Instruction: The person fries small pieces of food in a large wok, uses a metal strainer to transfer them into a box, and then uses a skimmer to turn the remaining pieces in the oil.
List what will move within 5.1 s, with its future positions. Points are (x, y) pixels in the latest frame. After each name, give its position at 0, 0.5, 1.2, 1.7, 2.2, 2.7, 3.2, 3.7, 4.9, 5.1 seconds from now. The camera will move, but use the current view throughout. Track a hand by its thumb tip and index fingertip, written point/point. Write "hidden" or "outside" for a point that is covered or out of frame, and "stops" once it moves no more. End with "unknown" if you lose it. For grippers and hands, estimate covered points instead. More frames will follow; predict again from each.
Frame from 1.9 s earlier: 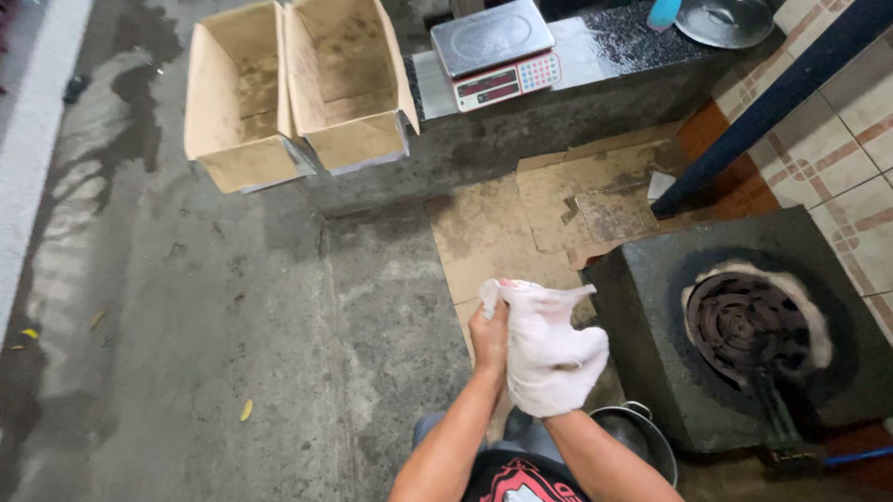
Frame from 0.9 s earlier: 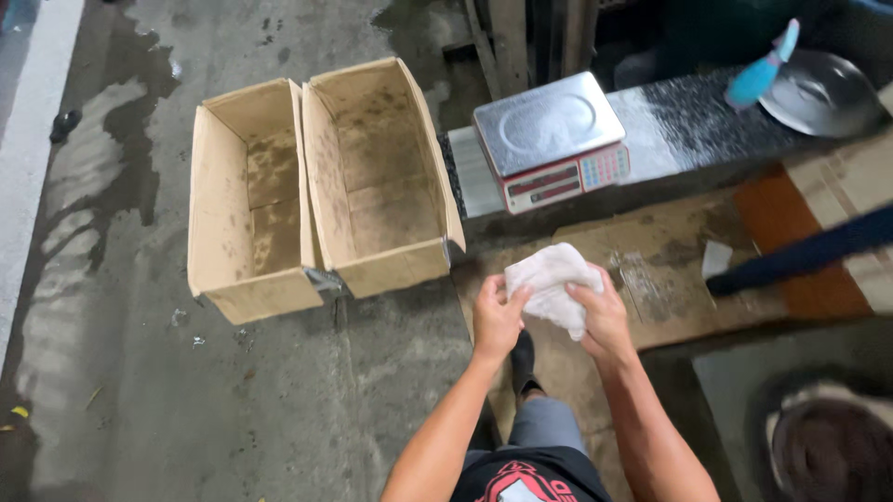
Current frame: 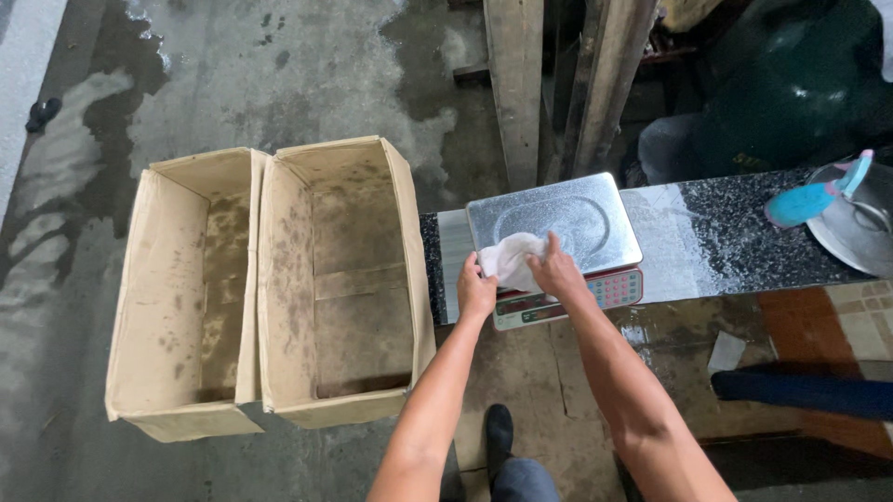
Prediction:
white cloth: (512, 259) (525, 250) (543, 262) hidden hidden hidden hidden hidden hidden hidden
left hand: (495, 276)/(478, 255) (503, 270)/(493, 251) outside outside outside outside outside outside outside outside
right hand: (526, 258)/(550, 230) (548, 285)/(570, 262) outside outside outside outside outside outside outside outside

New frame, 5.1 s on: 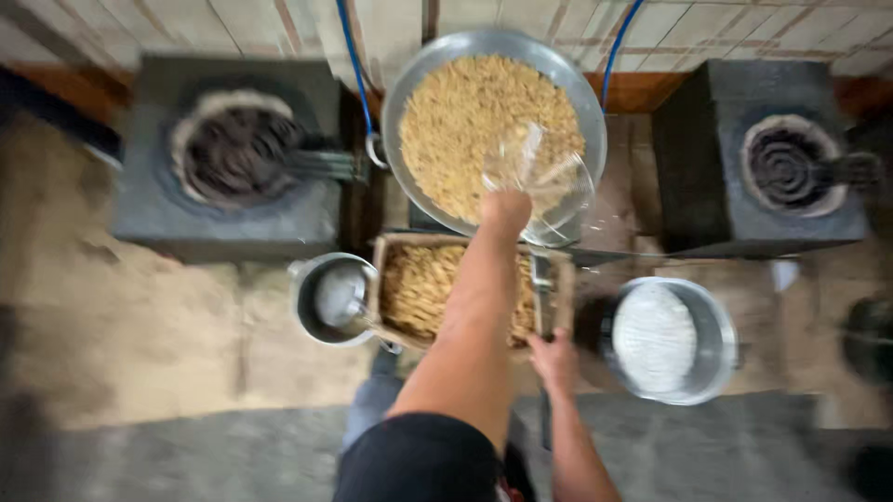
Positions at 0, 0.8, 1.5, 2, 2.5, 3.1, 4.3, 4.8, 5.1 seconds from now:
long-handled wire mesh skimmer: (539, 192) (533, 191) (553, 208) (544, 214) (549, 174) (530, 113) (473, 179) (504, 197) (530, 181)
left hand: (520, 206)/(518, 205) (549, 222)/(547, 219) (534, 248)/(530, 231) (530, 278)/(521, 257) (529, 275)/(526, 267) (488, 248)/(492, 231) (478, 271)/(475, 256) (521, 291)/(518, 275) (533, 297)/(527, 280)
right hand: (534, 339)/(547, 343) (537, 331)/(557, 314) (553, 321)/(570, 307) (578, 339)/(589, 313) (566, 279)/(578, 269) (554, 213)/(561, 208) (550, 264)/(553, 248) (584, 279)/(585, 262) (605, 276)/(608, 262)

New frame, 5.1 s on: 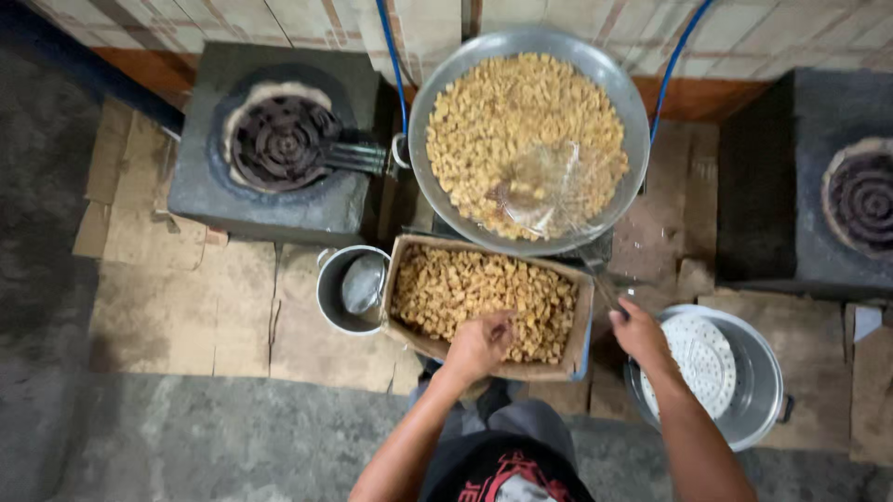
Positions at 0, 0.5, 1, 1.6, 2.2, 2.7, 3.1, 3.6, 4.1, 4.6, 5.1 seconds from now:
long-handled wire mesh skimmer: (555, 199) (572, 166) (550, 130) (487, 131) (509, 197) (545, 212) (574, 182) (561, 141) (518, 128) (491, 165) (520, 197)
left hand: (514, 333)/(514, 313) (504, 317)/(510, 301) (471, 272)/(477, 261) (471, 237)/(472, 221) (502, 308)/(501, 290) (522, 323)/(522, 302) (513, 321)/(512, 303) (484, 286)/(486, 270) (462, 272)/(460, 266) (487, 288)/(485, 272) (522, 308)/(522, 289)
right hand: (615, 314)/(624, 299) (597, 270)/(608, 262) (579, 233)/(590, 226) (528, 231)/(537, 221) (591, 288)/(595, 268) (620, 319)/(624, 299) (609, 292)/(620, 282) (583, 239)/(595, 231) (555, 234)/(563, 223) (558, 269)/(564, 253) (589, 285)/(595, 267)

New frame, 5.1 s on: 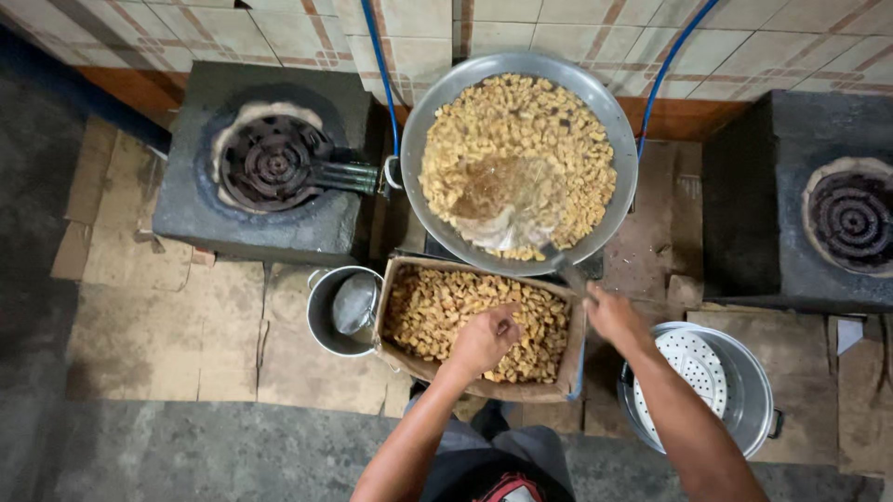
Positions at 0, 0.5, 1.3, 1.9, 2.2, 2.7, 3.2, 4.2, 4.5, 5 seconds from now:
long-handled wire mesh skimmer: (513, 211) (549, 223) (547, 151) (485, 148) (486, 188) (516, 224) (544, 225) (516, 143) (495, 162) (484, 193)
left hand: (519, 327)/(518, 307) (521, 336)/(521, 317) (475, 276)/(482, 258) (474, 294)/(476, 276) (485, 299)/(487, 279) (515, 343)/(515, 324) (510, 341)/(512, 320) (471, 304)/(474, 286) (475, 312)/(473, 294) (496, 325)/(494, 318)
right hand: (584, 300)/(589, 281) (638, 337)/(646, 319) (573, 252)/(582, 245) (529, 248)/(538, 236) (560, 290)/(565, 270) (593, 319)/(595, 298) (617, 327)/(625, 310) (541, 250)/(549, 240) (539, 265)/(548, 251) (559, 300)/(564, 283)

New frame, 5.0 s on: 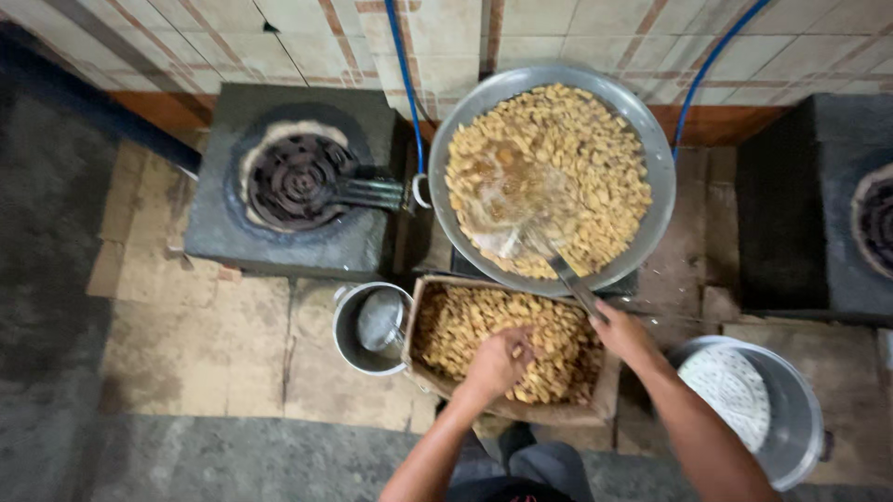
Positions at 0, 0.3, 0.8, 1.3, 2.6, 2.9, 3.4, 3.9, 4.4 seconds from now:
long-handled wire mesh skimmer: (513, 208) (555, 241) (572, 243) (594, 223) (513, 160) (516, 175) (538, 237) (562, 232) (598, 231)
left hand: (534, 345)/(531, 338) (557, 361)/(551, 357) (560, 352)/(558, 340) (532, 297)/(528, 269) (489, 311)/(487, 289) (499, 319)/(492, 298) (522, 339)/(511, 308) (534, 350)/(524, 321) (536, 334)/(531, 306)
right hand: (593, 316)/(597, 298) (656, 354)/(659, 329) (660, 358)/(664, 335) (649, 345)/(659, 333) (571, 262)/(577, 247) (587, 281)/(592, 262) (624, 343)/(626, 315) (658, 324)/(658, 300) (692, 359)/(702, 338)

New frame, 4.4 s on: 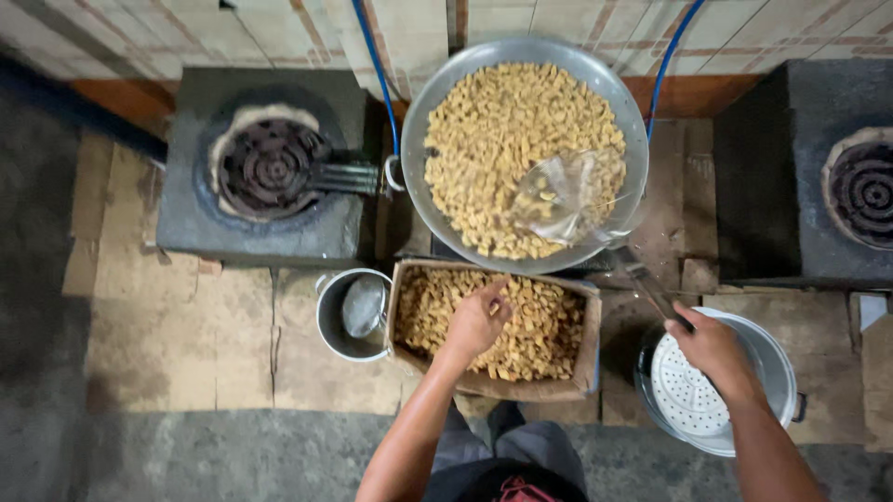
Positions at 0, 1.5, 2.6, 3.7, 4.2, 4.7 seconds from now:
long-handled wire mesh skimmer: (572, 204) (503, 149) (554, 212) (521, 125) (498, 153) (522, 218)
left hand: (510, 305)/(504, 278) (477, 284)/(476, 260) (523, 318)/(511, 291) (473, 276)/(468, 263) (476, 290)/(471, 267) (505, 299)/(495, 269)
right hand: (666, 323)/(675, 302) (568, 249)/(571, 242) (649, 297)/(650, 275) (549, 224)/(562, 213) (562, 246)/(571, 232) (626, 312)/(627, 288)

